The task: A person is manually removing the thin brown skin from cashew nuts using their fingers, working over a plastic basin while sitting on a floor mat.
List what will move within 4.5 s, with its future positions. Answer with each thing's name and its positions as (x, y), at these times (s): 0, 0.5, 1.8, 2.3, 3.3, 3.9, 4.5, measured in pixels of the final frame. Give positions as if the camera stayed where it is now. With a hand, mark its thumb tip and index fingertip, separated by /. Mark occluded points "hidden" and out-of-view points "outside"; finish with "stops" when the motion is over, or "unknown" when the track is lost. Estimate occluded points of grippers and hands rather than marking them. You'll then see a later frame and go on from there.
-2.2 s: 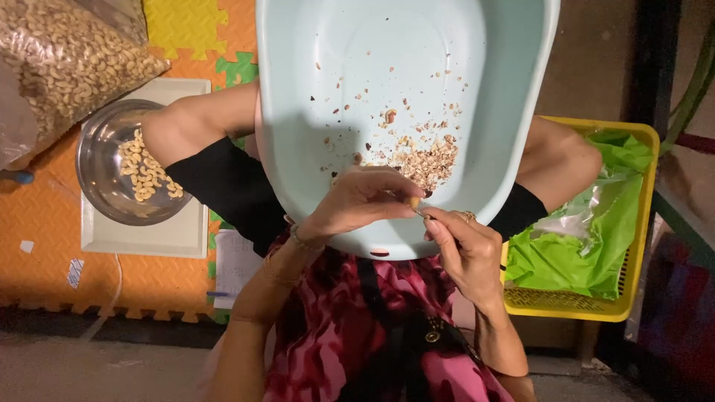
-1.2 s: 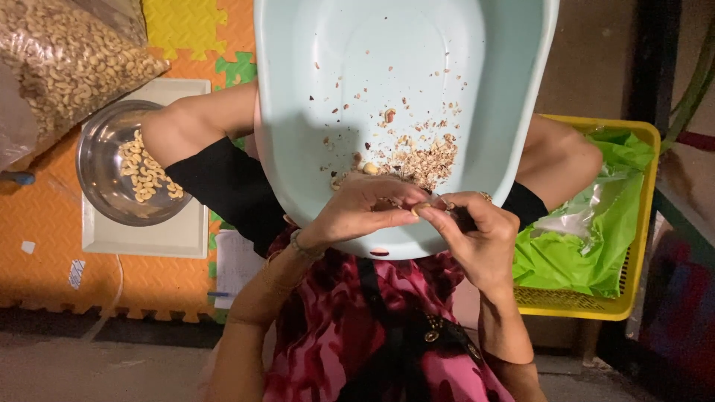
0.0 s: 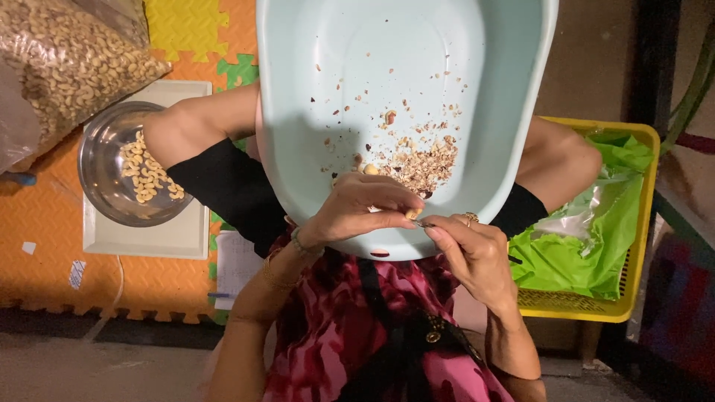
small metal peeling knife: (427, 224) (428, 223) (414, 215) (426, 213) stops
cashew nut: (412, 213) (409, 211) (398, 200) (410, 200) (418, 197) (419, 200) (415, 203)
left hand: (413, 222)/(419, 206) (412, 222)/(415, 199) (397, 211)/(402, 188) (406, 211)/(410, 188) (409, 204)/(419, 191) (412, 206)/(422, 191) (406, 206)/(414, 196)
right hand: (432, 228)/(423, 225) (424, 224)/(418, 222) (417, 220)/(407, 216) (426, 219)/(424, 210) stops

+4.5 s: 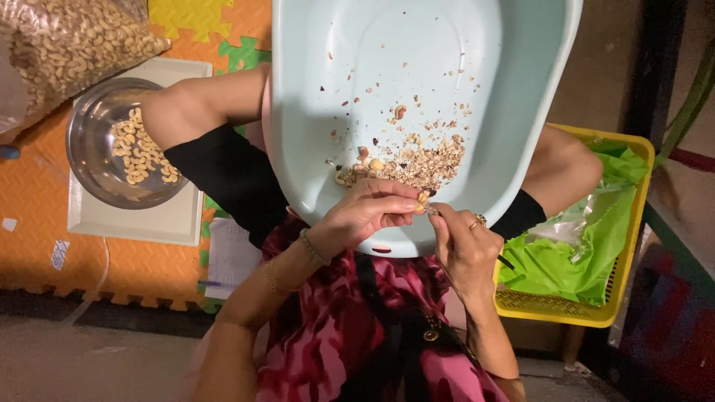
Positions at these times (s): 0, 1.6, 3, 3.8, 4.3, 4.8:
small metal peeling knife: (433, 212) (457, 192) (472, 202) (455, 205) (442, 208) (443, 213)
cashew nut: (375, 164) (375, 164) (441, 197) (431, 202) (430, 190) (431, 195)
left hand: (413, 204)/(421, 194) (356, 162)/(359, 157) (435, 204)/(444, 182) (423, 201)/(437, 189) (415, 192)/(428, 179) (418, 196)/(430, 185)
right hand: (438, 218)/(436, 211) (459, 199)/(454, 195) (448, 201)/(450, 191) (449, 206)/(449, 195) (449, 214)/(439, 205) (450, 217)/(440, 210)

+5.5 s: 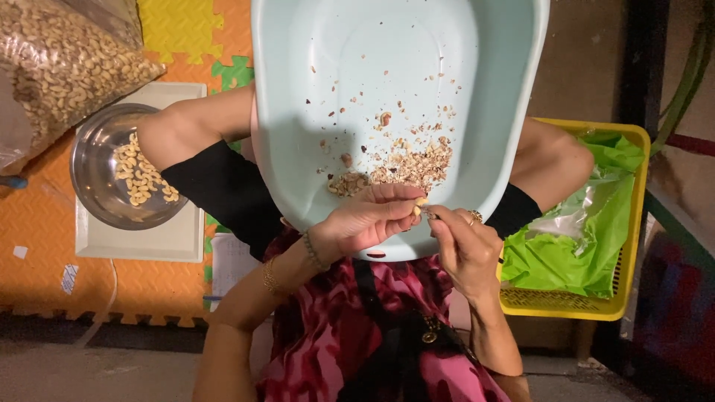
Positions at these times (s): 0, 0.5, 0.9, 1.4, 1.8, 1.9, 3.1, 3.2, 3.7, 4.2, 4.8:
left hand: (407, 206)/(418, 193) (406, 206)/(417, 193) (408, 207)/(418, 194) (414, 211)/(418, 193) (408, 205)/(410, 189) (407, 205)/(409, 188) (413, 213)/(410, 191) (413, 215)/(409, 192) (409, 212)/(405, 193) (411, 216)/(407, 193) (414, 209)/(405, 202)
right hand: (435, 219)/(427, 212) (432, 220)/(425, 214) (439, 213)/(435, 204) (440, 213)/(428, 208) (434, 221)/(426, 213) (434, 221)/(426, 213) (437, 218)/(428, 212) (437, 218)/(427, 211) (433, 217)/(424, 211) (445, 208)/(431, 205) (433, 219)/(427, 212)

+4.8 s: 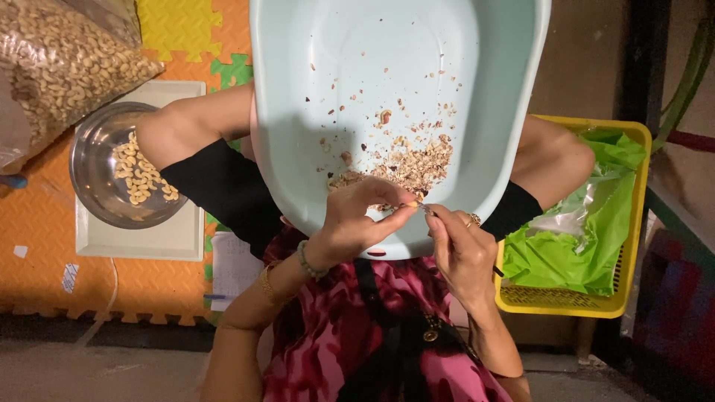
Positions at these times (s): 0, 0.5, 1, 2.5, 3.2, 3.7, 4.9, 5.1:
small metal peeling knife: (429, 210) (444, 205) (452, 204) (440, 208) (440, 211) (433, 213) stops
left hand: (415, 207)/(406, 200) (417, 218)/(406, 208) (420, 215)/(418, 189) (416, 206)/(422, 189) (411, 208)/(420, 183) (414, 212)/(422, 187) (408, 203)/(414, 190) (407, 206)/(413, 189)
right hand: (434, 216)/(428, 210) (440, 207)/(433, 201) (430, 210)/(430, 204) (434, 212)/(436, 197) (441, 217)/(431, 197) (435, 218)/(427, 199) stops

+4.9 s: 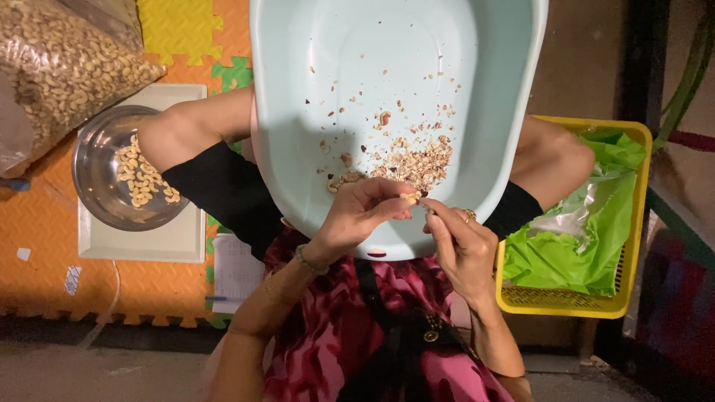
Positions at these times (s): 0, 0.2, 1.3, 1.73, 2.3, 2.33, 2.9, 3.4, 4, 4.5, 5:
small metal peeling knife: (429, 210) (428, 211) (425, 212) (425, 208) (426, 209) (425, 209) (422, 210) (426, 211) (438, 207) (455, 200) (424, 207)
right hand: (433, 215)/(422, 203) (431, 216)/(421, 203) (430, 216)/(420, 207) (429, 212)/(424, 198) (430, 214)/(422, 204) (429, 214)/(421, 204) (425, 215)/(418, 203) (429, 215)/(420, 202) (427, 212)/(428, 198) (438, 200)/(432, 207) (432, 210)/(418, 200)

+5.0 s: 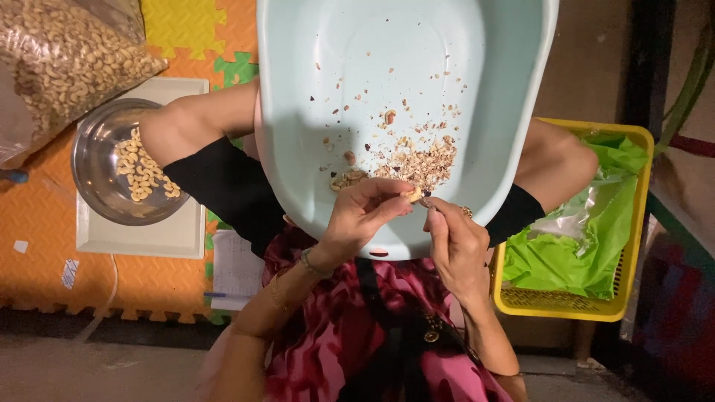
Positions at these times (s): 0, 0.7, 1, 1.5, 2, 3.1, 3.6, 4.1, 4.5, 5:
small metal peeling knife: (429, 207) (431, 205) (426, 208) (424, 210) (423, 210) (427, 208) (454, 190) (450, 195) (440, 197) (420, 196)
cashew nut: (413, 195) (414, 197) (411, 203) (409, 203) (409, 205) (412, 206) (55, 163) hidden hidden hidden
cashew nut: hidden hidden hidden hidden hidden hidden hidden hidden (382, 174) (398, 195)
left hand: (406, 202)/(412, 183) (402, 199)/(411, 190) (400, 198)/(412, 192) (401, 198)/(411, 192) (400, 199)/(410, 193) (403, 206)/(410, 197) (62, 174)/(51, 168) (271, 164)/(261, 146) (370, 182)/(376, 185) (395, 192)/(400, 190)
right hand: (437, 209)/(422, 200) (438, 209)/(425, 200) (430, 213)/(418, 204) (430, 215)/(418, 208) (430, 215)/(417, 209) (430, 210)/(418, 203) (457, 198)/(445, 188) (442, 199)/(438, 187) (437, 203)/(434, 193) (406, 203)/(411, 186)

